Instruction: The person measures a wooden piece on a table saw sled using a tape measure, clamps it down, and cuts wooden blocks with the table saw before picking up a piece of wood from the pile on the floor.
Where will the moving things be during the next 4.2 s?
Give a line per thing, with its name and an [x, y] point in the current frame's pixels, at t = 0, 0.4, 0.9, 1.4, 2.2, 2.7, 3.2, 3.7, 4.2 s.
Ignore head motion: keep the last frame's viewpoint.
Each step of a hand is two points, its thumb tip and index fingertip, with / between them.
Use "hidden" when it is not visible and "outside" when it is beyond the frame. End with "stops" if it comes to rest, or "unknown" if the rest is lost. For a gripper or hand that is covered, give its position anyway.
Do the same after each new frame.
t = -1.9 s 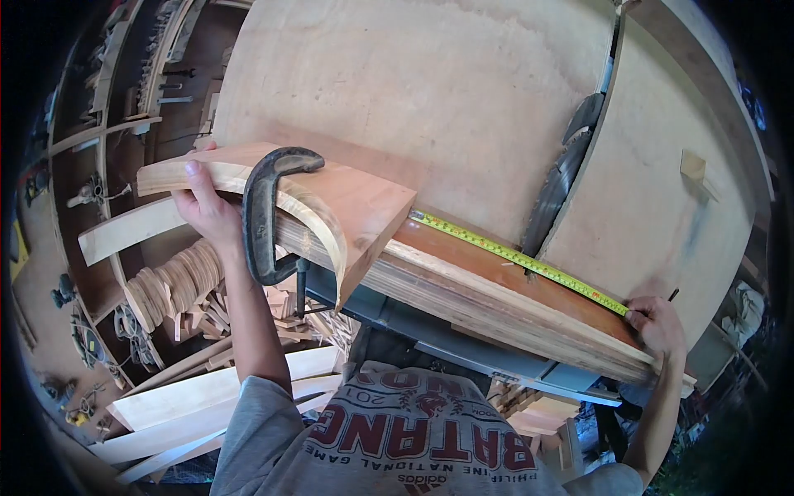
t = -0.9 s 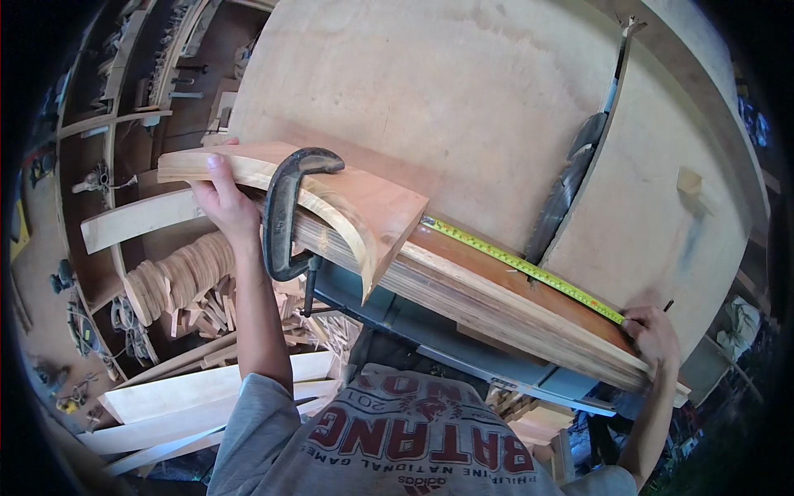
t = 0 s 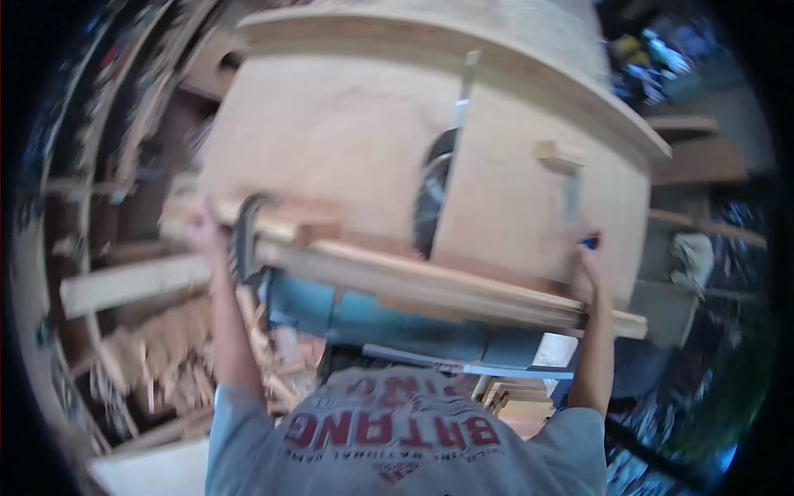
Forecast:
blue tape measure: [589, 242] [587, 242] [575, 256] stops
arch-cut wooden piece: [273, 223] [251, 217] [252, 229] [249, 231] stops
black C-clamp: [244, 242] [244, 242] [258, 267] [261, 260] [270, 251] [266, 253] [274, 246] [259, 258] [268, 252]
left hand: [208, 204]/[214, 201] [204, 207]/[188, 209] [265, 241]/[262, 204] [269, 257]/[262, 222] [277, 252]/[266, 219] [275, 256]/[260, 221] stops
right hand: [576, 250]/[582, 236] [570, 239]/[586, 225] [277, 351]/[285, 334] [258, 337]/[270, 332] [265, 330]/[263, 319] [282, 334]/[260, 322] [288, 322]/[267, 318] [250, 337]/[266, 331] [262, 328]/[264, 326]

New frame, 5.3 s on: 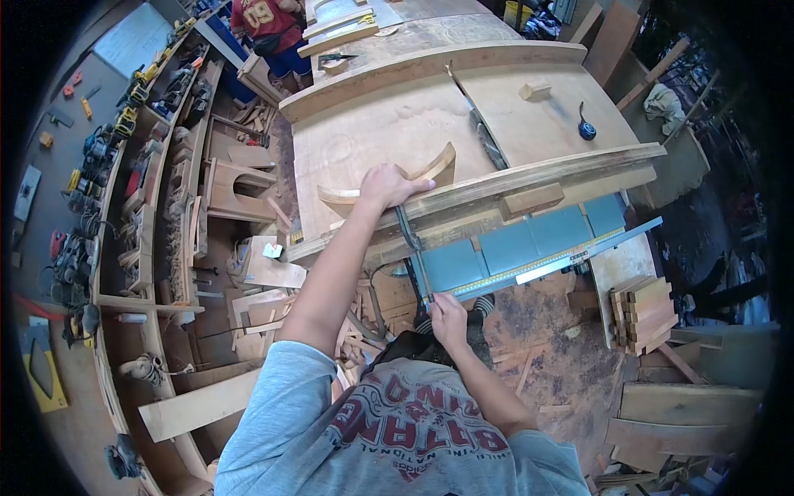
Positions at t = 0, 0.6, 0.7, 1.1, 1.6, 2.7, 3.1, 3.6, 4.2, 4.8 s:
right hand: [431, 303]/[434, 293] [422, 301]/[429, 295] [426, 300]/[432, 294] [437, 290]/[425, 302] [421, 301]/[427, 298] [429, 298]/[429, 294] [435, 294]/[422, 297] [436, 298]/[436, 286] [426, 305]/[436, 286] [415, 302]/[435, 282]

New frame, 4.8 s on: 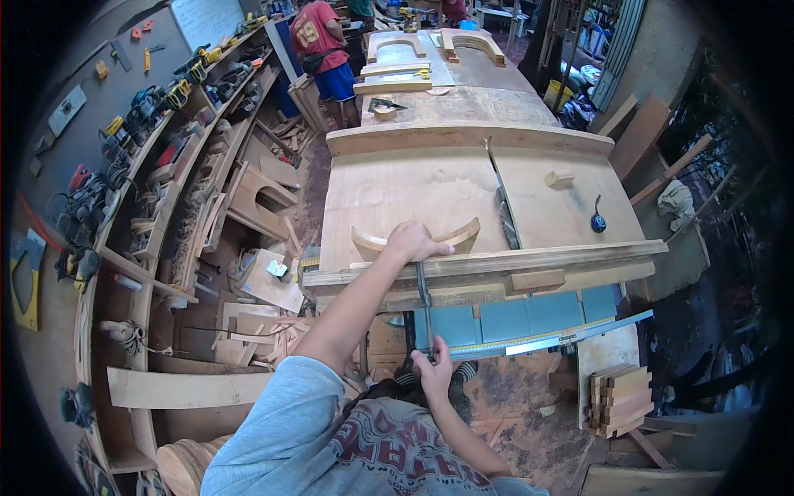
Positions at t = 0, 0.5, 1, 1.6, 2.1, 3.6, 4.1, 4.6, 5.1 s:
black C-clamp: [423, 284] [423, 283] [422, 285] [422, 285] [421, 285] [419, 274] [423, 267] [430, 267] [421, 273]
left hand: [452, 253]/[424, 249] [452, 252]/[424, 250] [451, 253]/[421, 251] [452, 252]/[422, 250] [450, 252]/[423, 250] [430, 324]/[427, 341] [436, 329]/[428, 340] [429, 338]/[444, 347] [430, 348]/[440, 349]
right hand: [412, 351]/[434, 338] [422, 352]/[435, 349] [439, 347]/[433, 349] [424, 353]/[435, 347] [430, 351]/[429, 356] [450, 374]/[451, 350] [452, 371]/[444, 367] [422, 342]/[446, 365] [417, 353]/[430, 364]

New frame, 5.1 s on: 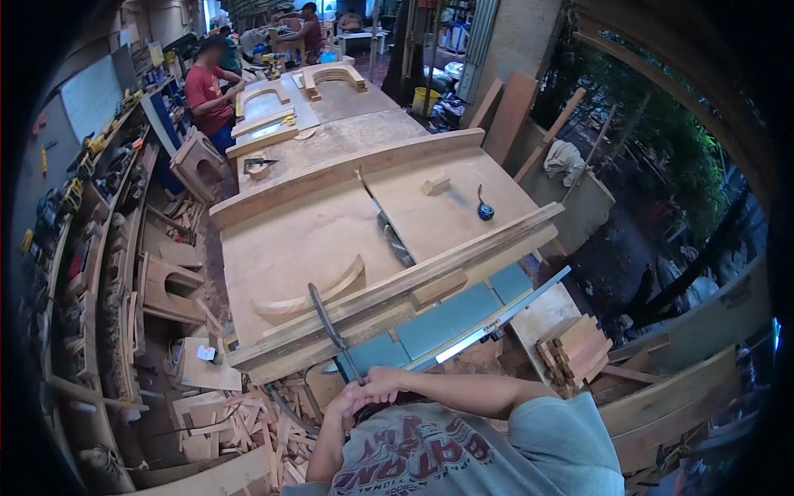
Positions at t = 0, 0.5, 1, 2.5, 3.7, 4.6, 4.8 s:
small wooden block: [435, 186] [435, 186] [435, 186] [432, 187] [409, 267] [390, 281] [390, 281]
left hand: [364, 383]/[375, 380] [365, 388]/[374, 383] [367, 388]/[367, 386] [402, 340]/[386, 336] [417, 321]/[410, 316] [419, 287]/[411, 278] [417, 291]/[409, 282]
right hand: [352, 393]/[369, 398] [360, 389]/[371, 397] [371, 386]/[373, 392] [444, 190]/[436, 179] [426, 263]/[413, 258] [428, 265]/[421, 272] [422, 261]/[415, 268]

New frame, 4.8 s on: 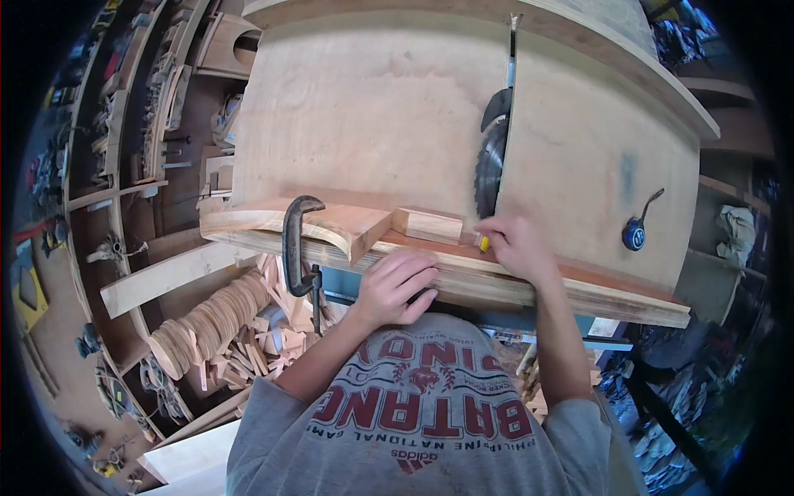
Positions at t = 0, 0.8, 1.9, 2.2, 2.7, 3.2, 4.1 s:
small wooden block: [428, 226] [428, 226] [496, 249] [470, 342] [441, 371] [459, 435] [564, 332]
left hand: [433, 291]/[432, 272] [405, 292]/[404, 270] [419, 312]/[422, 290] [418, 321]/[420, 294] [402, 356]/[406, 337] [415, 359]/[421, 350] [486, 292]/[490, 266]
right hand: [493, 234]/[478, 229] [518, 184]/[507, 178] [496, 252]/[509, 208] [472, 341]/[479, 297] [448, 373]/[456, 322] [472, 427]/[474, 419] [567, 328]/[573, 327]

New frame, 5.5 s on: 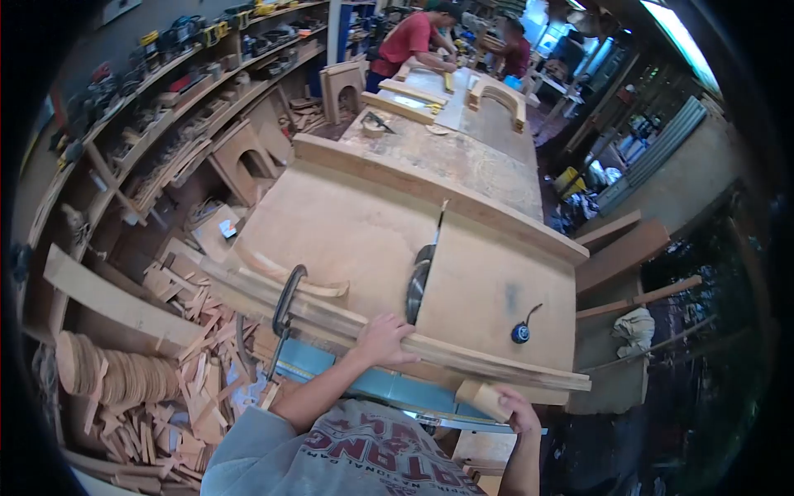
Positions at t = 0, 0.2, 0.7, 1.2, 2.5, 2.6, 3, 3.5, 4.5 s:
small wooden block: [483, 399] [492, 352] [461, 346] hidden hidden hidden hidden [446, 144] [446, 144]
long wooden board: hidden hidden hidden hidden [494, 467] [495, 468] [500, 467] [559, 414] [483, 316]
right hand: [494, 404]/[485, 393] [496, 356]/[496, 337] [470, 318]/[466, 321] [468, 288]/[468, 280] [474, 481]/[468, 477] [477, 478]/[471, 472] [483, 478]/[480, 473] [587, 440]/[596, 433] [485, 319]/[498, 297]

